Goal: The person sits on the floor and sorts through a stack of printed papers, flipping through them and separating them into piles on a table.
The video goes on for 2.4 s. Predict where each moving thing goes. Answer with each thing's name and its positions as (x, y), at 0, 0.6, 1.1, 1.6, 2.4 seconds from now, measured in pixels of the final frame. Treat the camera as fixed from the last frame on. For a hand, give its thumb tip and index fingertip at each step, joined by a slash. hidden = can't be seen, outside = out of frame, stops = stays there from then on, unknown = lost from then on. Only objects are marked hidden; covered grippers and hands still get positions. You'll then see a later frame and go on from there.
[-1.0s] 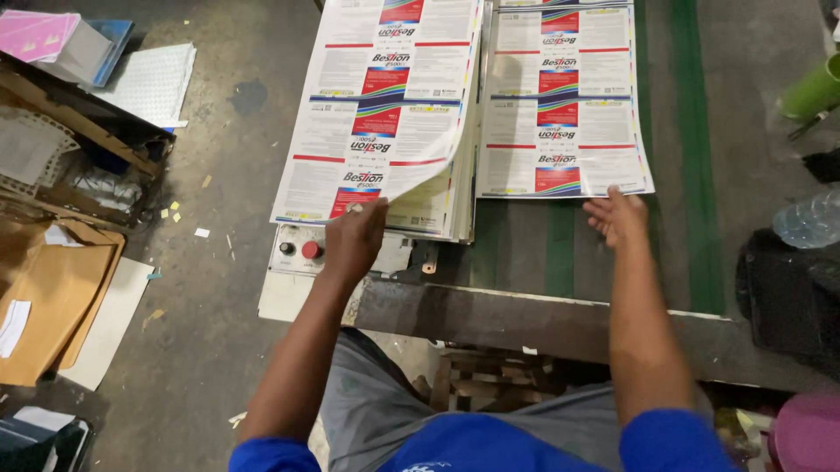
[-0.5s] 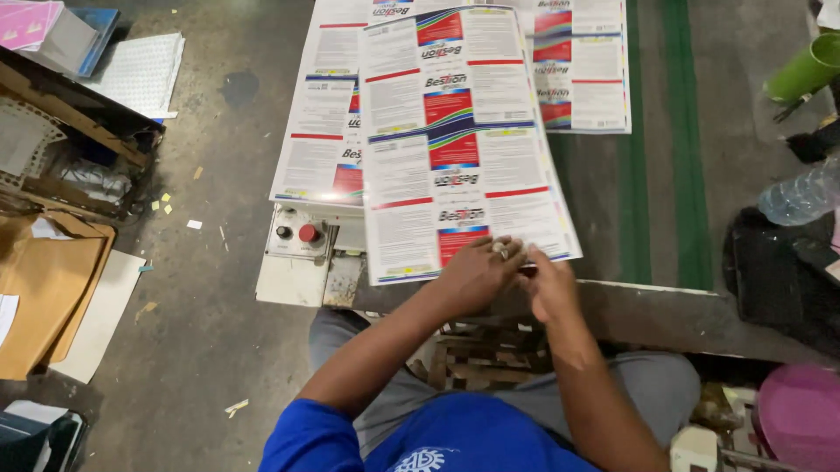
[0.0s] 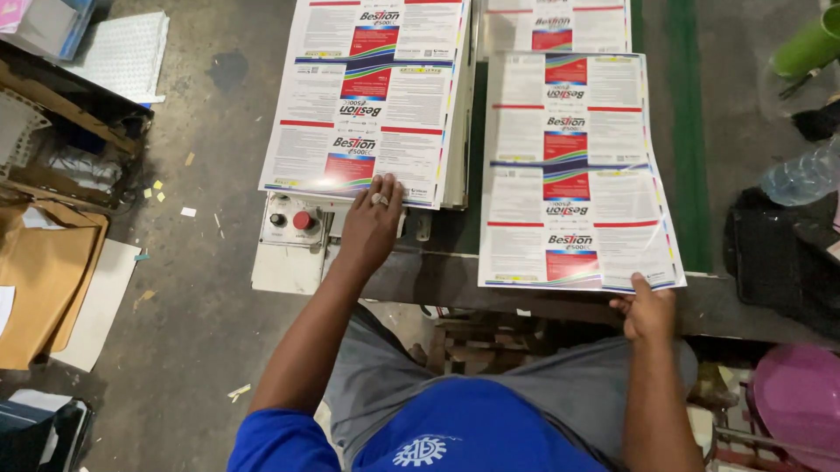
printed Bestion label sheet: (568, 167) (557, 105) (554, 55) (554, 55) hidden
printed Bestion label sheet: (371, 68) (374, 71) (439, 119) (557, 178) (549, 142)
printed Bestion label sheet: hidden hidden (312, 79) (312, 79) (369, 99)
left hand: (394, 209)/(393, 181) (385, 196)/(386, 185) (500, 270)/(507, 240) (411, 228)/(387, 185) (382, 210)/(385, 197)
right hand: (635, 274)/(635, 266) (605, 202)/(604, 200) (523, 253)/(513, 252) (630, 296)/(628, 288) (603, 243)/(598, 240)

